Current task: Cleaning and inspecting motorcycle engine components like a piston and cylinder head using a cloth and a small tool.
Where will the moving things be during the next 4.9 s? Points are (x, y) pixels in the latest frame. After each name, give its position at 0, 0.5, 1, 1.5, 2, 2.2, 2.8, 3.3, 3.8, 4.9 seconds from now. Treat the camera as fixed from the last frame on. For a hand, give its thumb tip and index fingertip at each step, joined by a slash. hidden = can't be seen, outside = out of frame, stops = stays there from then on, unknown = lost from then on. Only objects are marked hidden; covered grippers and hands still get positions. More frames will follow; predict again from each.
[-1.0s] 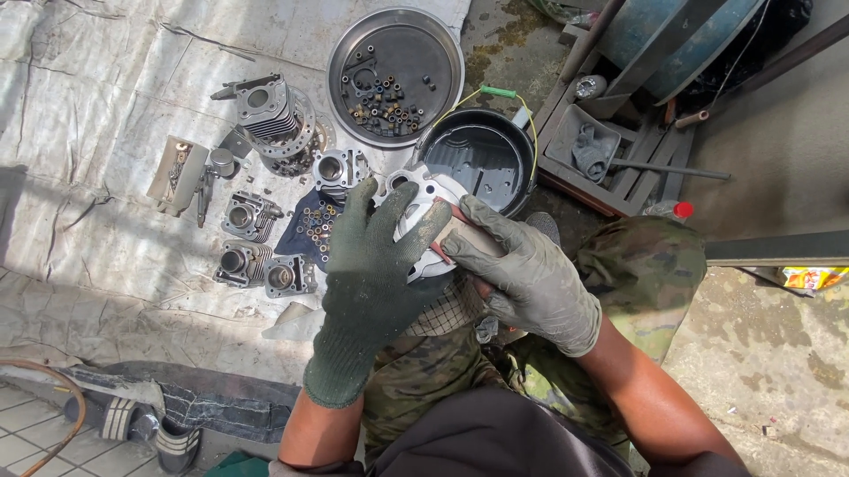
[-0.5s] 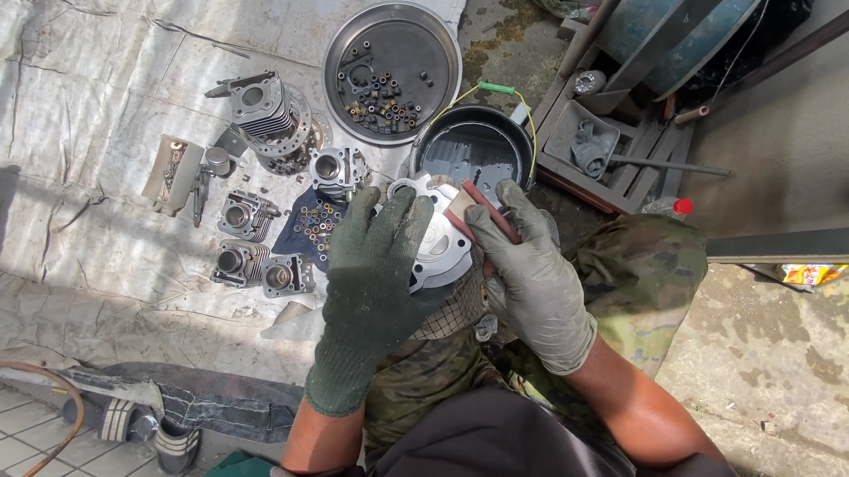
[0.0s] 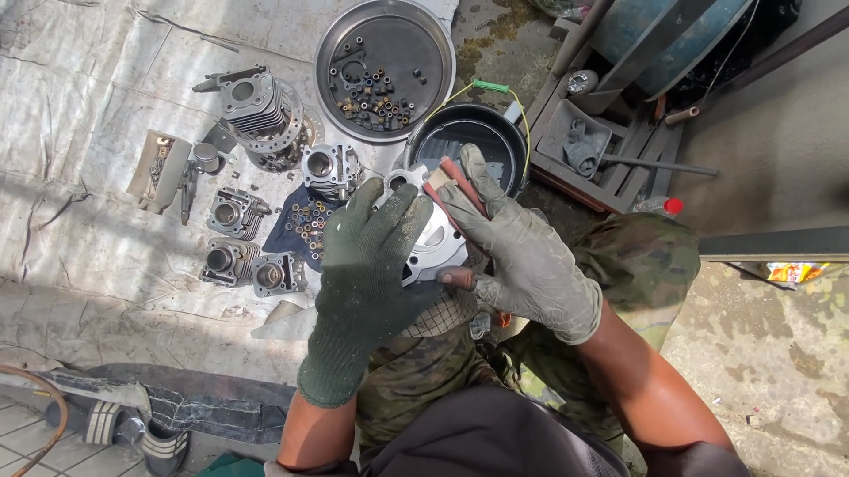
reddish sanding block: (455, 192) (443, 197) (440, 177) (460, 205) (472, 226) (470, 221) (443, 184) (464, 212) (475, 221) (461, 229)
left hand: (463, 270)/(425, 207) (444, 251)/(386, 181) (439, 248)/(397, 183) (454, 262)/(400, 188) (458, 274)/(413, 190) (462, 275)/(419, 186) (469, 290)/(400, 175) (467, 268)/(403, 164) (475, 274)/(399, 177) (417, 274)/(330, 210)
right hand: (436, 280)/(432, 186) (440, 246)/(428, 176) (429, 246)/(424, 167) (447, 261)/(447, 180) (469, 265)/(460, 208) (457, 244)/(453, 204) (429, 248)/(414, 178) (448, 270)/(432, 199) (462, 280)/(458, 200) (448, 279)/(443, 208)

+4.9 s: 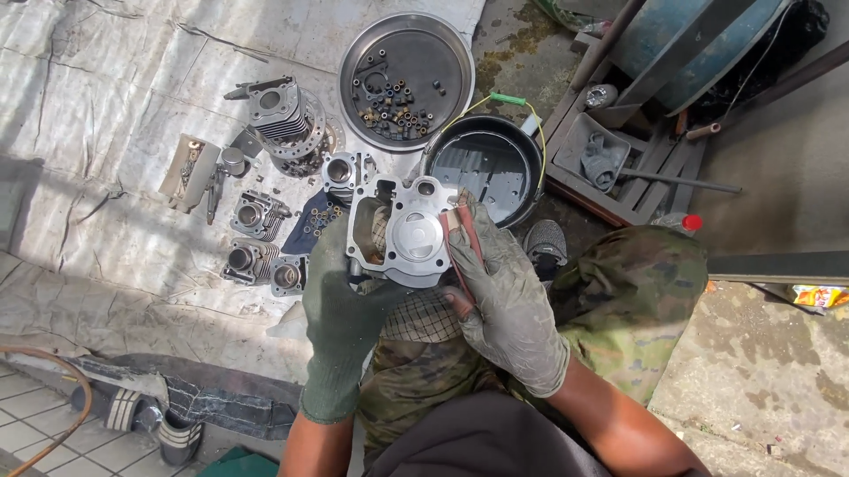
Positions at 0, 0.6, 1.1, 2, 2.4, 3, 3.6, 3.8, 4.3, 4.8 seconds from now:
silver engine cylinder with piston: (406, 233) (402, 227) (388, 241) (407, 225) (411, 224) (405, 224) (399, 225) (404, 223) (405, 226) (413, 227)
reddish sanding block: (463, 238) (456, 270) (438, 238) (445, 198) (446, 197) (473, 247) (457, 226) (443, 197) (462, 231) (457, 192)
left hand: (421, 281)/(339, 217) (369, 200)/(379, 168) (444, 290)/(371, 205) (438, 257)/(413, 194) (441, 261)/(415, 195) (458, 244)/(416, 188) (447, 265)/(407, 190) (440, 255)/(404, 193) (461, 272)/(411, 188) (441, 247)/(416, 195)
right hand: (450, 286)/(445, 218) (478, 313)/(447, 258) (438, 318)/(424, 226) (431, 269)/(432, 196) (427, 276)/(437, 193) (489, 298)/(450, 234) (439, 288)/(441, 208) (433, 271)/(433, 193) (445, 281)/(446, 208) (432, 258)/(442, 177)

